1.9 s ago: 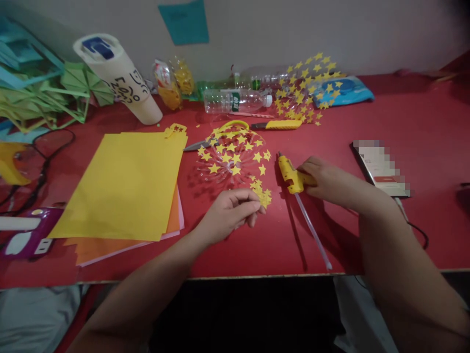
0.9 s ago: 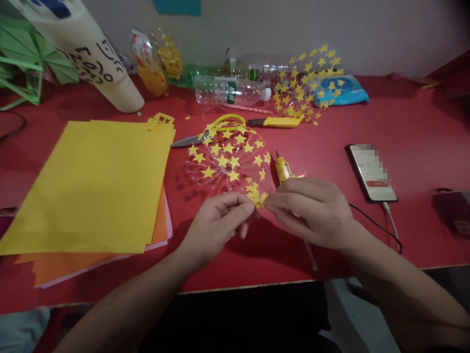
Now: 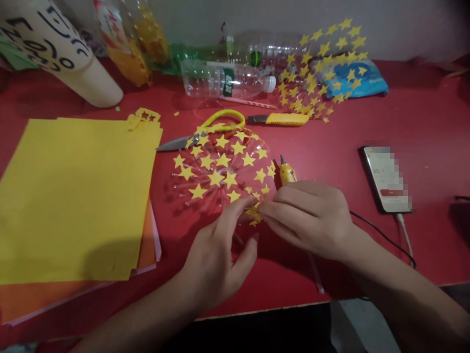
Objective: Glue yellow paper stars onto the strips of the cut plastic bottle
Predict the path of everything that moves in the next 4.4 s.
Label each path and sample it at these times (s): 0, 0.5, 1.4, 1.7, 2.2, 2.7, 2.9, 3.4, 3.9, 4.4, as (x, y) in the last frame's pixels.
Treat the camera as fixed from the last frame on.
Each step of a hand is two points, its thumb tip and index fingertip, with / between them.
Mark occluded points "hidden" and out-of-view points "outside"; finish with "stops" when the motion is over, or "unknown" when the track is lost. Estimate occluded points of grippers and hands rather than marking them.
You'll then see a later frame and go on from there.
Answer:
left hand: (249, 234)/(252, 199) (251, 236)/(251, 200) (247, 234)/(250, 201) (247, 232)/(251, 200) (240, 224)/(239, 186) (238, 228)/(245, 194) (215, 224)/(229, 204) (244, 227)/(250, 225) (247, 228)/(255, 228) (258, 244)/(257, 238)
right hand: (266, 207)/(266, 216) (261, 203)/(260, 213) (265, 217)/(254, 214) (266, 216)/(255, 210) (267, 209)/(258, 203) (277, 205)/(264, 199) (284, 183)/(277, 172) (257, 222)/(261, 222) (242, 218)/(241, 218) (268, 238)/(266, 240)

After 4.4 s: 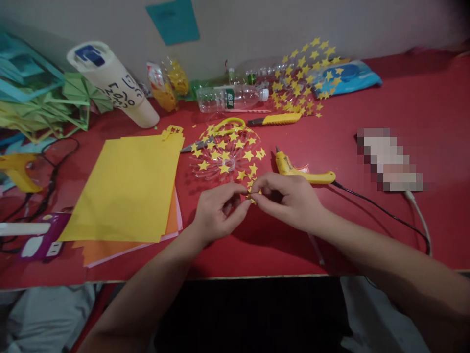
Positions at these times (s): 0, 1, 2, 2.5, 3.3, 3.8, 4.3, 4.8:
yellow hot glue gun: (292, 172) (289, 173) (289, 185) (290, 186) (290, 186) (310, 168) (285, 174) (275, 168)
small yellow paper star: (249, 195) (228, 179) (221, 172) (221, 172) (221, 172) (224, 178) (240, 192) (243, 197)
left hand: (248, 200)/(248, 198) (225, 182)/(228, 191) (220, 179)/(223, 188) (219, 179)/(223, 190) (219, 179)/(222, 190) (220, 182)/(226, 191) (237, 194)/(236, 205) (240, 197)/(242, 206)
right hand: (255, 194)/(255, 198) (306, 179)/(300, 178) (268, 202)/(264, 200) (269, 201)/(274, 200) (267, 201)/(272, 200) (283, 179)/(289, 174) (299, 179)/(289, 172) (254, 201)/(248, 204)

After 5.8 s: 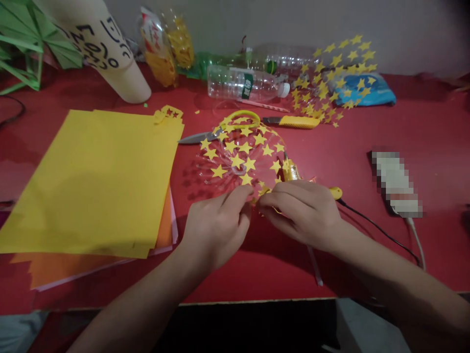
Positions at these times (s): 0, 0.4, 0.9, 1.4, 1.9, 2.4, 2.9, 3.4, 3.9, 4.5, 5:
cut plastic bottle with star-covered strips: (244, 159) (241, 154) (239, 157) (239, 156) (239, 156) (239, 157) (239, 159) (225, 154) (229, 153) stops
small yellow paper star: (257, 199) (258, 190) (257, 187) (259, 189) (260, 189) (263, 189) (263, 188) hidden hidden hidden hidden
left hand: (238, 204)/(249, 194) (238, 206)/(252, 193) (239, 205)/(253, 192) (237, 202)/(251, 193) (237, 200)/(250, 192) (239, 204)/(247, 197) (188, 134)/(206, 132) (169, 131)/(186, 140) (168, 140)/(156, 126) (269, 209)/(270, 215) (271, 203)/(270, 216)
right hand: (263, 201)/(259, 208) (261, 198)/(258, 202) (259, 193)/(256, 197) (266, 209)/(254, 204) (266, 207)/(254, 203) (304, 154)/(295, 148) (276, 159)/(273, 140) (249, 132)/(248, 117) (284, 179)/(280, 178) (265, 193)/(269, 198) (277, 215)/(272, 216)

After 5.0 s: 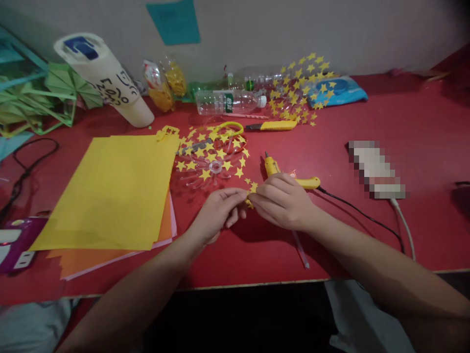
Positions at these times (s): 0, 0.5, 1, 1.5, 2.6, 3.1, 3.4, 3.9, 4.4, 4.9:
yellow hot glue gun: (279, 173) (279, 173) (279, 180) (300, 159) (288, 197) (288, 198) (288, 198) (288, 198) (278, 172) (259, 163)
small yellow paper star: (248, 197) (252, 199) (243, 192) (227, 177) (225, 177) (226, 176) (226, 176) (227, 177) (247, 196) (245, 196)
left hand: (248, 192)/(249, 204) (253, 199)/(252, 216) (238, 194)/(237, 206) (221, 182)/(225, 186) (220, 184)/(224, 188) (220, 183)/(224, 188) (220, 183)/(224, 188) (220, 186)/(226, 186) (243, 197)/(244, 208) (240, 200)/(239, 208)
right hand: (254, 201)/(251, 204) (257, 197)/(259, 202) (289, 181)/(285, 174) (280, 178)/(286, 166) (265, 212)/(264, 210) (265, 213)/(269, 213) (263, 213)/(269, 213) (261, 210)/(273, 214) (290, 181)/(282, 174) (251, 198)/(245, 202)

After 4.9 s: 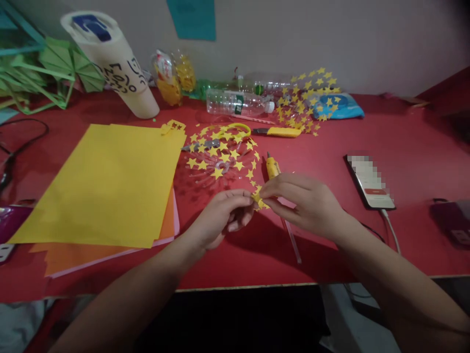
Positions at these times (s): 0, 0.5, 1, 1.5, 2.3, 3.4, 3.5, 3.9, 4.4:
small yellow paper star: (257, 197) (252, 180) (245, 181) (246, 178) (244, 179) (238, 178) (238, 178) (238, 178) hidden
left hand: (253, 200)/(251, 209) (234, 187)/(238, 179) (233, 192)/(240, 178) (232, 189)/(241, 177) (234, 190)/(241, 177) (231, 185)/(234, 172) (229, 185)/(232, 172) (199, 154)/(203, 170) (223, 174)/(225, 174)
right hand: (266, 199)/(259, 202) (257, 179)/(259, 186) (251, 182)/(249, 185) (251, 181)/(245, 181) (251, 187)/(243, 182) (262, 177)/(253, 175) (268, 167)/(261, 167) (257, 165)/(257, 152) (252, 158)/(244, 146)

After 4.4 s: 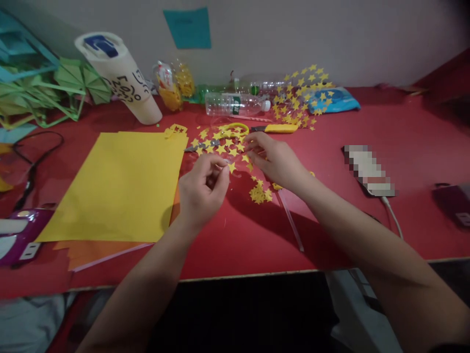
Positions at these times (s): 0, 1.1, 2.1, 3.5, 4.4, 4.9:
yellow hot glue gun: (279, 184) (279, 184) (279, 184) (301, 187) stops
small yellow paper star: hidden hidden (261, 188) (235, 167) stops
left hand: (224, 169)/(225, 168) (260, 194)/(260, 201) (261, 193)/(260, 202) (234, 174)/(236, 181) stops
right hand: (250, 154)/(242, 143) (264, 179)/(267, 184) (266, 187)/(266, 194) (281, 201)/(280, 201) (277, 201)/(279, 203) (275, 200)/(283, 204)

